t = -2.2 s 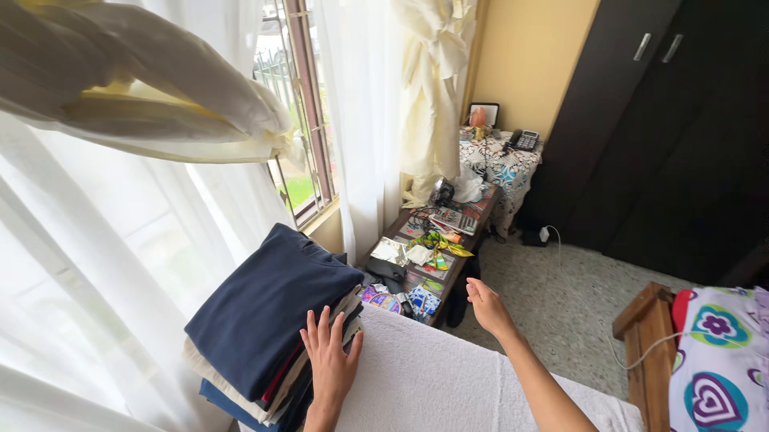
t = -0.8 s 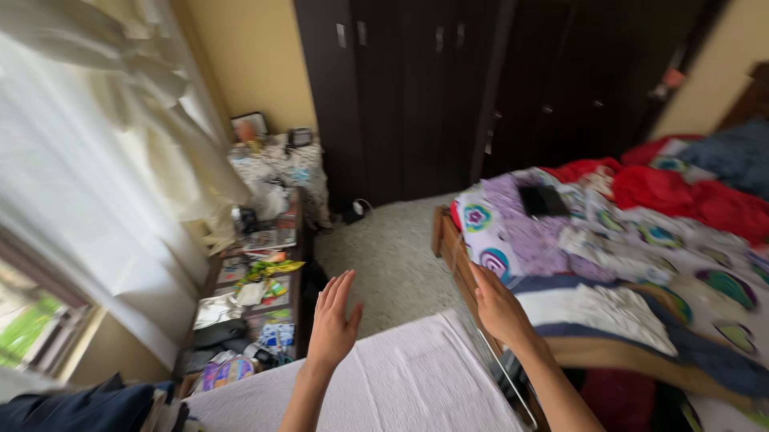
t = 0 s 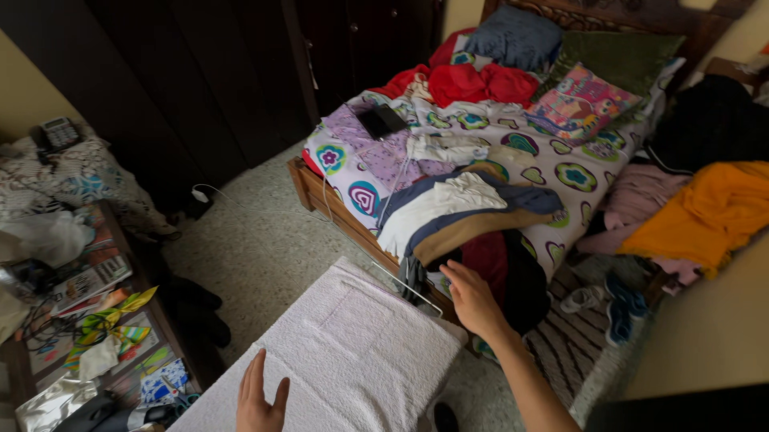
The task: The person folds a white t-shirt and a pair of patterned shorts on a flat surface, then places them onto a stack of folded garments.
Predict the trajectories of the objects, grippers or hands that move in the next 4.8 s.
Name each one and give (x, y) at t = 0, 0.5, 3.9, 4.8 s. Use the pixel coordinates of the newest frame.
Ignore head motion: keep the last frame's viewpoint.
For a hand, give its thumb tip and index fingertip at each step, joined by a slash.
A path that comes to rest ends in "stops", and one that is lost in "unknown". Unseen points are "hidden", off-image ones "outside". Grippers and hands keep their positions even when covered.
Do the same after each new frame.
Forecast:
white t-shirt: (442, 204) (442, 204) (420, 182) (367, 242)
left hand: (287, 381)/(263, 351) (339, 342)/(318, 312) (371, 326)/(358, 312) (357, 290)/(367, 293)
right hand: (452, 287)/(440, 268) (508, 251)/(507, 234) (424, 166)/(410, 165) (347, 175)/(339, 153)

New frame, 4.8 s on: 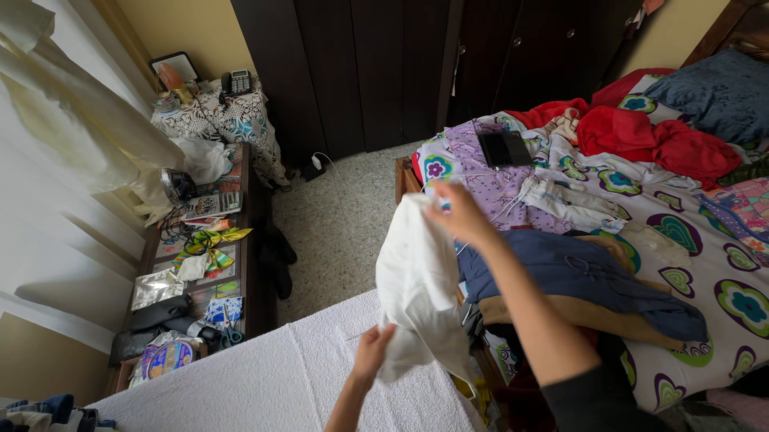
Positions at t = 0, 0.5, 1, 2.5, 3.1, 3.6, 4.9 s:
white t-shirt: (418, 288) (400, 329) (388, 310) (379, 349) (374, 344) (375, 291) (311, 270)
left hand: (393, 326)/(403, 333) (368, 322)/(379, 334) (301, 290)/(286, 287) (316, 401)/(320, 415) (323, 404)/(327, 414) (213, 320)/(233, 321) (147, 302)/(150, 301)
right hand: (426, 210)/(429, 183) (439, 350)/(428, 342) (486, 285)/(481, 269) (468, 327)/(469, 327) (475, 287)/(471, 288) (497, 186)/(493, 197) (446, 190)/(449, 199)

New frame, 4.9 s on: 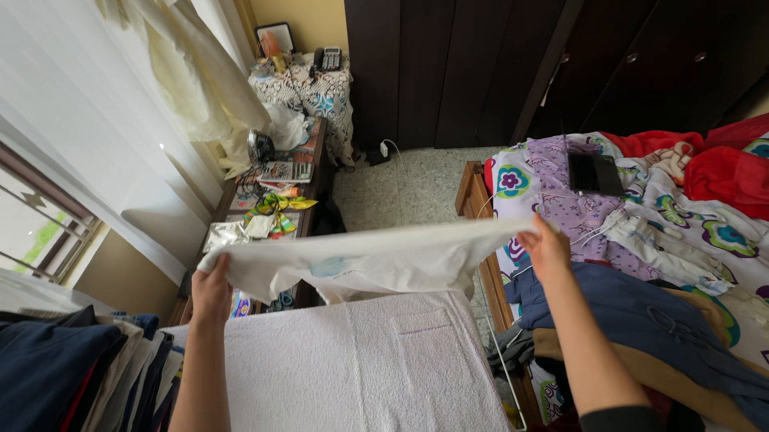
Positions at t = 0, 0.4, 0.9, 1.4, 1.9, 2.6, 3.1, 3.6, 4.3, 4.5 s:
white t-shirt: (379, 260) (369, 272) (370, 302) (372, 351) (367, 334) (362, 296) (363, 347) (361, 340) (372, 325) (364, 325)
left hand: (227, 253)/(229, 253) (231, 276)/(235, 275) (226, 311)/(227, 306) (280, 431)/(280, 423) (233, 371)/(242, 369) (227, 306)/(236, 307) (229, 420)/(238, 427) (244, 377)/(254, 382) (253, 320)/(262, 327) (269, 327)/(269, 328)
right hand: (536, 211)/(536, 220) (512, 228)/(509, 232) (519, 270)/(521, 273) (518, 355)/(511, 355) (522, 308)/(514, 314) (505, 272)/(498, 275) (524, 351)/(517, 350) (507, 324)/(503, 320) (489, 293)/(488, 299) (480, 303)/(482, 296)

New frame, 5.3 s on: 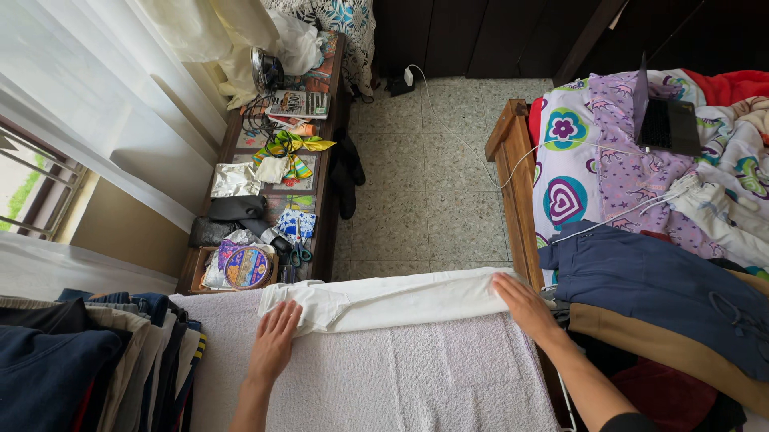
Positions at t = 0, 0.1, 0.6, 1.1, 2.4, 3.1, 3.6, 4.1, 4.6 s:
white t-shirt: (390, 302) (391, 301) (402, 259) (405, 259) (389, 322) (389, 320) stops
left hand: (284, 334)/(301, 305) (271, 333)/(300, 301) (264, 266)/(278, 258) (236, 278)/(256, 262) (313, 357)/(313, 337) (321, 332)/(318, 329) (306, 328)/(299, 309) (409, 359)/(407, 331) (361, 364)/(363, 337)
right hand: (518, 302)/(491, 282) (523, 295)/(500, 278) (550, 239)/(535, 231) (583, 261)/(575, 238) (516, 322)/(509, 303) (504, 309)/(502, 309) (516, 307)/(514, 289) (425, 359)/(425, 329) (517, 338)/(504, 314)

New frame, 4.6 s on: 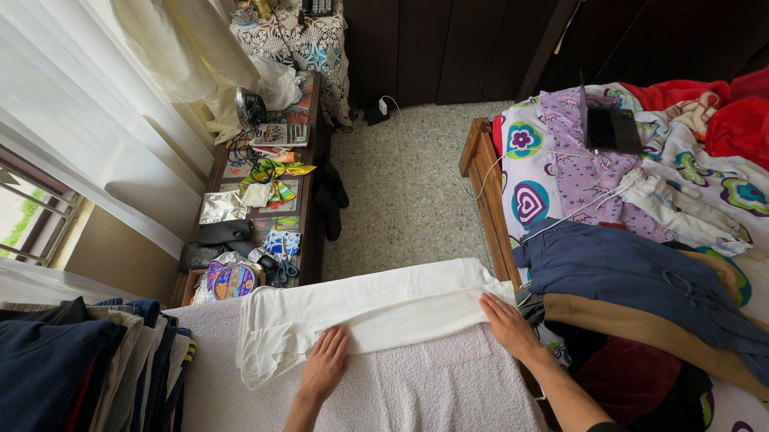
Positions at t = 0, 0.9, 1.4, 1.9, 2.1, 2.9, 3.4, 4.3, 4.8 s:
white t-shirt: (379, 311) (373, 311) (373, 311) (378, 275) (374, 253) (380, 326) (381, 326) (378, 329) (374, 323)
left hand: (351, 357)/(351, 331) (245, 377)/(249, 348) (247, 385)/(259, 343) (230, 298)/(242, 289) (209, 260)/(221, 249) (238, 402)/(254, 370) (257, 393)/(269, 351) (369, 345)/(369, 326) (368, 345)/(368, 326)
right hand: (494, 319)/(479, 298) (521, 312)/(501, 291) (518, 313)/(495, 289) (521, 261)/(501, 246) (527, 224)/(506, 208) (538, 342)/(512, 321) (553, 346)/(544, 316) (423, 269)/(430, 250) (419, 275)/(425, 277)

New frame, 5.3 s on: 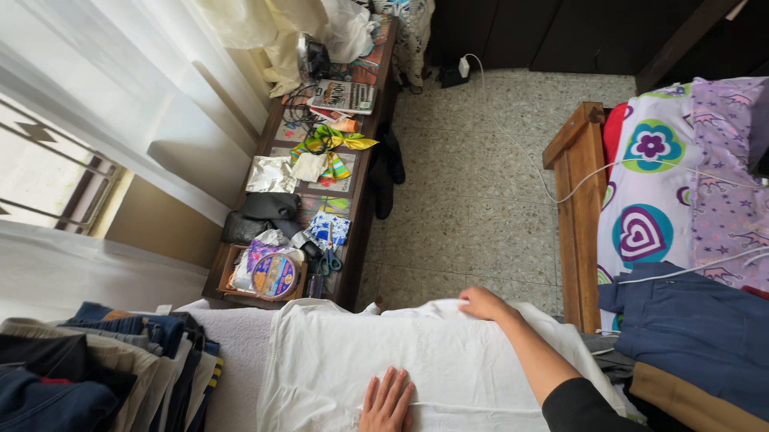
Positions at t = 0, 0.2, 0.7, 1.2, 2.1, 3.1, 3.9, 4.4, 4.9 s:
white t-shirt: (421, 364) (425, 357) (435, 360) (445, 373) (435, 374) (438, 379) (436, 372) (436, 372) (430, 371)
left hand: (408, 406)/(412, 383) (406, 372)/(409, 353) (443, 298)/(435, 288) (346, 312)/(355, 305) (324, 369)/(326, 364) (358, 336)/(357, 312) (310, 338)/(295, 327) (316, 330)/(295, 316) (294, 321)/(296, 320)
right hand: (459, 308)/(459, 308) (458, 285)/(460, 286) (486, 312)/(486, 295) (590, 322)/(577, 317) (608, 386)/(591, 368) (605, 404)/(590, 383) (589, 329)/(589, 338) (586, 330)/(588, 322) (550, 327)/(556, 319)

